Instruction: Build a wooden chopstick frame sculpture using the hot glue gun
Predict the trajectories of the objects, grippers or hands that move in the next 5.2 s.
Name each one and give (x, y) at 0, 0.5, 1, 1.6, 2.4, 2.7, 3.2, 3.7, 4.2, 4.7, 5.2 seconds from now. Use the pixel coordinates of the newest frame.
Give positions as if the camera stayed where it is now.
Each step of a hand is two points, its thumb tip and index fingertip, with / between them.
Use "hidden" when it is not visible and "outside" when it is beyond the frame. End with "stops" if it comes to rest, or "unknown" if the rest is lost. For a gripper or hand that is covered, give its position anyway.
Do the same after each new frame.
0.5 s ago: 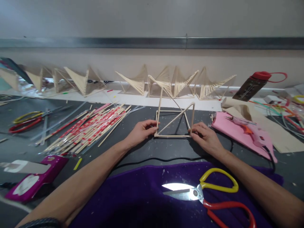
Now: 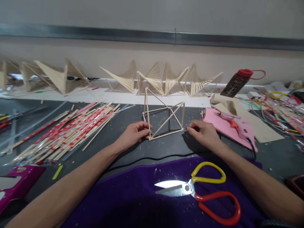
open wooden chopstick frame: (163, 118) (162, 115) (160, 109) (160, 105) (155, 106) (150, 100) (149, 96) (146, 93) (148, 93) (148, 94) (145, 92)
left hand: (152, 131)/(152, 129) (152, 128)/(151, 127) (147, 123)/(148, 122) (147, 122)/(147, 120) (140, 120)/(140, 118) (134, 116)/(135, 116) (133, 115)/(134, 113) (131, 114)/(134, 112) (131, 115)/(134, 112) (130, 115)/(136, 111) (126, 112)/(129, 110)
right hand: (188, 129)/(189, 132) (195, 121)/(195, 123) (190, 123)/(187, 122) (196, 114)/(192, 118) (195, 81)/(194, 85) (197, 92)/(195, 93) (181, 94)/(177, 103) (180, 98)/(174, 100) (176, 100)/(175, 101) (176, 100)/(175, 101) (200, 93)/(198, 94)

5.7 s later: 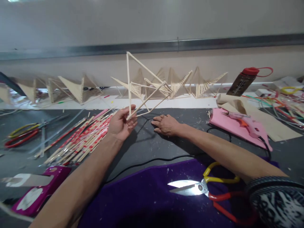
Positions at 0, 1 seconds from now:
open wooden chopstick frame: (145, 91) (139, 89)
right hand: (157, 129)/(153, 124) (229, 88)/(222, 93)

